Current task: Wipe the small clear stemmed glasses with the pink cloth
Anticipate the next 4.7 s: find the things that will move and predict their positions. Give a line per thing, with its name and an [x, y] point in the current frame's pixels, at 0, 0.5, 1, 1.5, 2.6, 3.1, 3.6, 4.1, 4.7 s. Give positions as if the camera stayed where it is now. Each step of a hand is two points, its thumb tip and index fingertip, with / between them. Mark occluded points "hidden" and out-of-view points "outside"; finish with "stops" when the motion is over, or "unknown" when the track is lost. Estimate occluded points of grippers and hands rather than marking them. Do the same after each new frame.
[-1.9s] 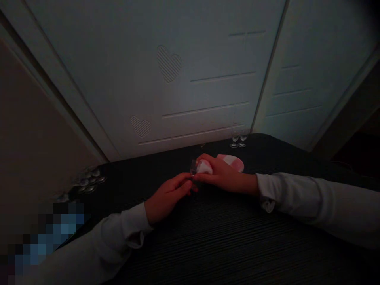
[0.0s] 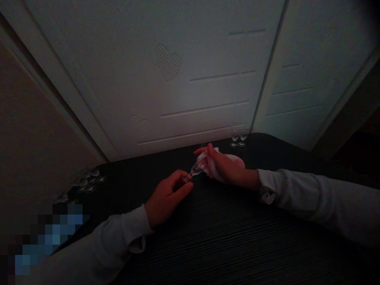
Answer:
small clear stemmed glass: [195, 169] [193, 176] [192, 180] [195, 185] [196, 185] [195, 179] stops
left hand: [192, 184]/[192, 182] [194, 181]/[191, 187] [194, 182]/[192, 188] [198, 193]/[196, 192] [197, 194]/[196, 191] [192, 190]/[191, 184] [190, 191]/[190, 185] [196, 194]/[191, 183] [191, 178]/[189, 185]
right hand: [208, 146]/[194, 154] [206, 163]/[189, 160] [194, 177]/[189, 175] [196, 169]/[193, 162] [194, 173]/[202, 181] [195, 164]/[200, 176] [195, 163]/[198, 171] [195, 167]/[195, 173] [194, 185]/[193, 177]

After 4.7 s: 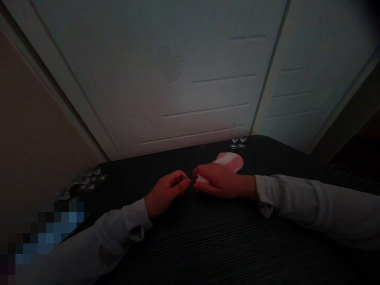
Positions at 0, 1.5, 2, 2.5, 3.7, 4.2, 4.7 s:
small clear stemmed glass: [194, 180] [198, 183] [197, 177] [189, 177] stops
left hand: [192, 180]/[189, 187] [197, 195]/[193, 187] [195, 191]/[191, 184] [198, 197]/[185, 193] [186, 185]/[184, 165] [189, 183]/[188, 171] [188, 182]/[187, 172]

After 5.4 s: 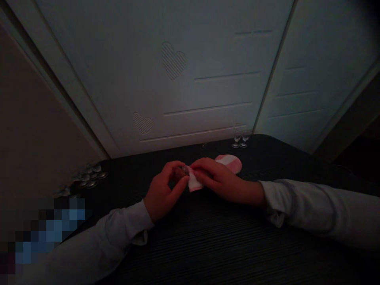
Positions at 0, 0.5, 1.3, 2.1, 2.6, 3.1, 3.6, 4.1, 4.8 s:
small clear stemmed glass: [185, 171] [190, 178] [190, 181] [191, 177] stops
left hand: [186, 178]/[185, 166] [191, 184]/[189, 171] [194, 188]/[190, 176] [191, 183]/[190, 172] [187, 183]/[190, 174] [187, 183]/[193, 175] [190, 180]/[188, 168] [190, 177]/[185, 172] [187, 169]/[180, 184]
right hand: [196, 175]/[189, 172] [196, 185]/[195, 184] [196, 186]/[198, 184] [198, 183]/[195, 180] [199, 181]/[192, 174] [199, 182]/[193, 177] stops

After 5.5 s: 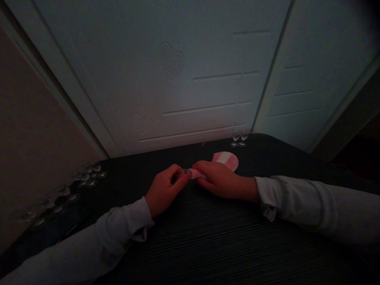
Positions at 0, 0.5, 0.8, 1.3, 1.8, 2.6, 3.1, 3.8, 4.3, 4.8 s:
small clear stemmed glass: [188, 173] [195, 180] [193, 184] [196, 186] [195, 186] [196, 182] [191, 179] [190, 178] [194, 180] [189, 176]
left hand: [190, 174]/[185, 181] [196, 193]/[197, 180] [193, 204]/[195, 176] [141, 221]/[137, 191] [128, 227]/[125, 195] [202, 188]/[196, 181] [191, 176]/[188, 176] [189, 175]/[187, 174] [199, 187]/[192, 178] [193, 181]/[188, 176]
right hand: [198, 179]/[194, 175] [197, 180]/[194, 178] [198, 182]/[195, 181] [199, 183]/[195, 184] [200, 184]/[195, 184] [199, 181]/[195, 183] [193, 188]/[194, 188] [193, 180]/[188, 184] [201, 181]/[194, 183] [198, 181]/[188, 182]

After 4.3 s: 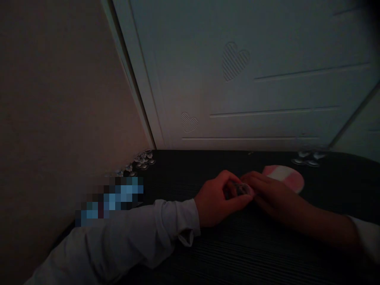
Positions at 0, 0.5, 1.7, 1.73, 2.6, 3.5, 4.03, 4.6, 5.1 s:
small clear stemmed glass: [242, 189] [238, 183] [238, 179] [238, 179] [238, 178] [240, 185] [240, 182] [238, 179] [240, 184]
left hand: [253, 199]/[242, 187] [246, 190]/[237, 183] [240, 184]/[235, 176] [240, 184]/[235, 176] [241, 187]/[235, 176] [248, 199]/[242, 185] [247, 192]/[237, 181] [244, 188]/[235, 178] [247, 193]/[237, 184]
right hand: [250, 193]/[240, 192] [247, 191]/[234, 188] [247, 187]/[238, 182] [247, 187]/[238, 181] [252, 170]/[241, 174] [246, 176]/[253, 189] [248, 175]/[251, 180] [249, 173]/[245, 168] [247, 177]/[256, 193]

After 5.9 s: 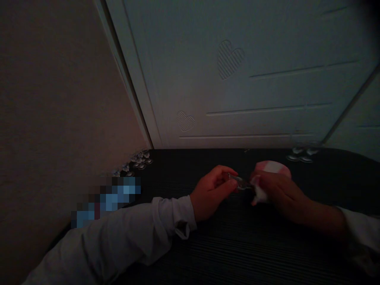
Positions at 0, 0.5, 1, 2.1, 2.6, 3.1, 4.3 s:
small clear stemmed glass: [239, 183] [238, 188] [239, 191] [233, 188] [232, 184] [231, 179] [234, 186]
pink and white cloth: [270, 176] [269, 179] [273, 180] [270, 178] [278, 180] [280, 179] [274, 175]
left hand: [238, 182]/[238, 177] [236, 172]/[238, 179] [236, 172]/[240, 180] [234, 170]/[237, 178] [232, 169]/[235, 175] [231, 169]/[227, 171] [241, 194]/[242, 179]
right hand: [257, 177]/[255, 195] [251, 199]/[243, 198] [249, 217]/[248, 201] [245, 211]/[240, 205] [240, 193]/[243, 191] [246, 181]/[240, 181] [239, 185]/[234, 181]

